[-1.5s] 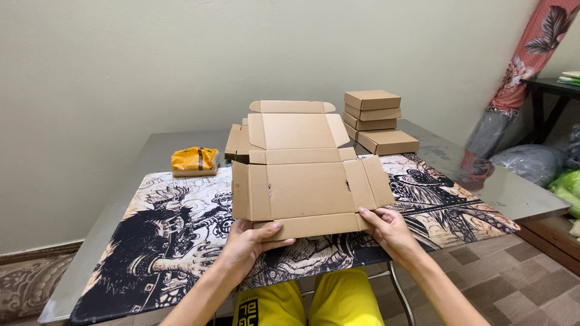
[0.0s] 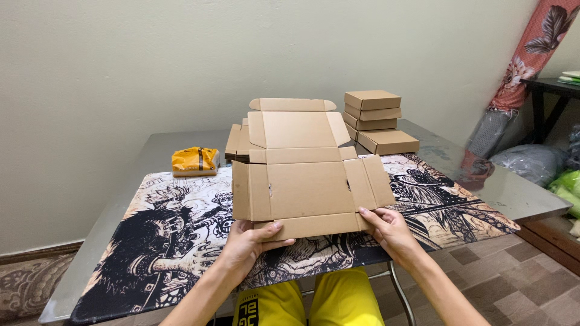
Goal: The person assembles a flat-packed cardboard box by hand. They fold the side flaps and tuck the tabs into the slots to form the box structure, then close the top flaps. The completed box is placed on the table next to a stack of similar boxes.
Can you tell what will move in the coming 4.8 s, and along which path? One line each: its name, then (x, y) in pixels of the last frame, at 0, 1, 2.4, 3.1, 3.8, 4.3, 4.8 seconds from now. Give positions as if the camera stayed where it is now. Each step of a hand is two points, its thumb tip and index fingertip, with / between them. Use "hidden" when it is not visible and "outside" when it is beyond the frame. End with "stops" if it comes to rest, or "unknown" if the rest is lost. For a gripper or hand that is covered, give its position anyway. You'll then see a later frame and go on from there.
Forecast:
flat brown cardboard box blank: (304, 165) (302, 161) (298, 156) (299, 157) (299, 157) (303, 147) (299, 151)
right hand: (361, 214)/(364, 217) (360, 216)/(356, 213) (350, 214)/(355, 212) (349, 217)/(350, 212) (348, 215)/(347, 209) (347, 216)/(347, 218) (349, 215)/(352, 216)

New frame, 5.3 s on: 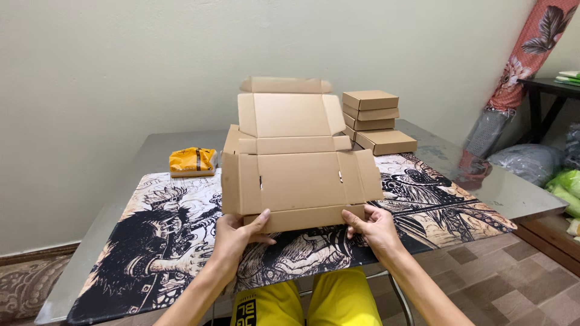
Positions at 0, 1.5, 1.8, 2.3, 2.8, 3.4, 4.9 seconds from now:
flat brown cardboard box blank: (296, 154) (302, 164) (305, 158) (306, 160) (310, 158) (295, 184) (280, 186)
left hand: (269, 218)/(269, 216) (269, 219)/(272, 212) (270, 216)/(268, 210) (273, 216)/(289, 220) (278, 219)/(288, 228) (254, 210)/(264, 213) (283, 230)/(282, 226)
right hand: (345, 218)/(348, 218) (360, 204)/(360, 210) (350, 208)/(353, 210) (351, 207)/(353, 215) (352, 207)/(357, 202) (359, 208)/(366, 202) (343, 217)/(336, 214)

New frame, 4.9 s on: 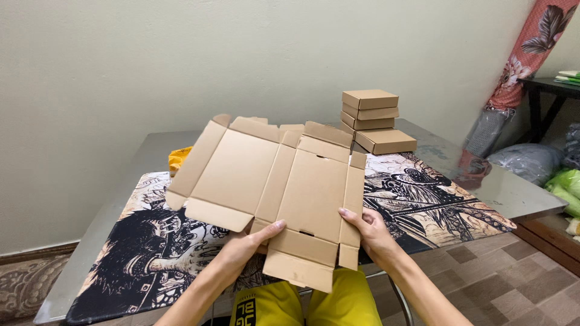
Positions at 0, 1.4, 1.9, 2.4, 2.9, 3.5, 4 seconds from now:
flat brown cardboard box blank: (280, 186) (259, 176) (257, 177) (258, 178) (255, 182) (306, 165) (298, 151)
left hand: (283, 229)/(282, 226) (279, 222)/(290, 231) (278, 223)/(285, 226) (283, 223)/(288, 225) (289, 225)/(283, 215) (266, 212)/(267, 198) (266, 213)/(275, 207)
right hand: (344, 216)/(337, 213) (338, 217)/(335, 226) (339, 215)/(329, 222) (332, 217)/(329, 213) (323, 221)/(322, 216) (370, 199)/(372, 198) (365, 204)/(368, 203)

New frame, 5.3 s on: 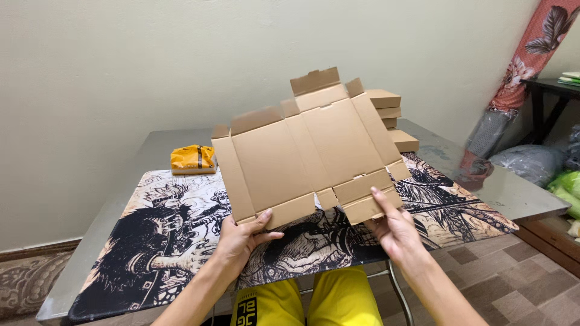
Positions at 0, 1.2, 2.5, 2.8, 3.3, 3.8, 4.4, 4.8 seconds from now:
flat brown cardboard box blank: (310, 151) (314, 158) (326, 170) (329, 172) (332, 170) (333, 172) (334, 160) (328, 165)
left hand: (270, 220)/(268, 210) (282, 224)/(284, 215) (297, 238)/(293, 222) (298, 240)/(292, 223) (300, 241)/(294, 225) (302, 241)/(295, 226) (303, 241)/(295, 226) (288, 227)/(289, 219)
right hand: (375, 196)/(380, 196) (360, 203)/(356, 204) (350, 209)/(344, 216) (349, 209)/(345, 221) (342, 213)/(343, 222) (334, 219)/(333, 215) (333, 212)/(332, 222) (344, 211)/(341, 212)

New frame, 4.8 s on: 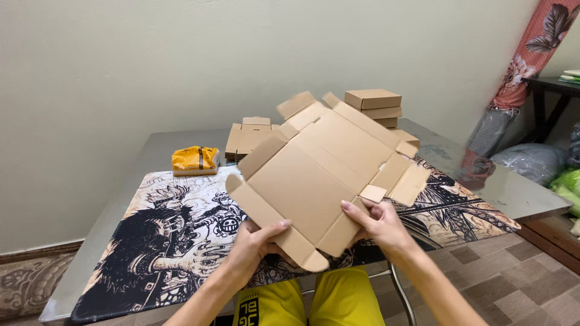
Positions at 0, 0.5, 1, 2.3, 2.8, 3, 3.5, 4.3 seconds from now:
flat brown cardboard box blank: (328, 165) (312, 151) (315, 144) (302, 139) (302, 140) (302, 138) (296, 155) (292, 165)
left hand: (288, 228)/(289, 220) (290, 229)/(279, 211) (284, 223)/(257, 217) (283, 217)/(291, 223) (297, 233)/(302, 227) (295, 231)/(299, 228) (286, 226)/(280, 238) (290, 226)/(284, 246)
right hand: (345, 211)/(341, 212) (330, 220)/(327, 216) (350, 205)/(348, 203) (363, 207)/(363, 203) (365, 202)/(365, 197) (362, 206)/(363, 203) (365, 203)/(366, 193) (348, 214)/(349, 207)

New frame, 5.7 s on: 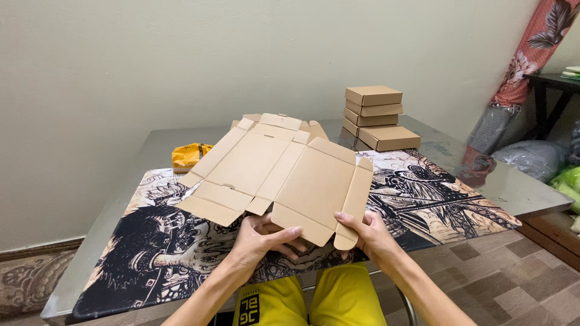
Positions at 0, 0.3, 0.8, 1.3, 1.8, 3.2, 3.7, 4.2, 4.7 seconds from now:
flat brown cardboard box blank: (278, 169) (275, 166) (286, 150) (316, 148) (327, 165) (322, 165) (325, 165) (327, 165) (324, 171)
left hand: (301, 236)/(301, 231) (299, 230)/(297, 236) (297, 239)/(279, 216) (261, 203)/(272, 204) (269, 207)/(271, 210) (280, 218)/(271, 213) (282, 221)/(276, 213) (293, 227)/(287, 216) (291, 225)/(289, 215)
right hand: (337, 220)/(333, 218) (331, 230)/(328, 230) (351, 216)/(349, 220) (394, 188)/(389, 197) (414, 182)/(408, 183) (393, 192)/(395, 193) (377, 194)/(379, 193) (384, 190)/(391, 189) (367, 203)/(365, 202)

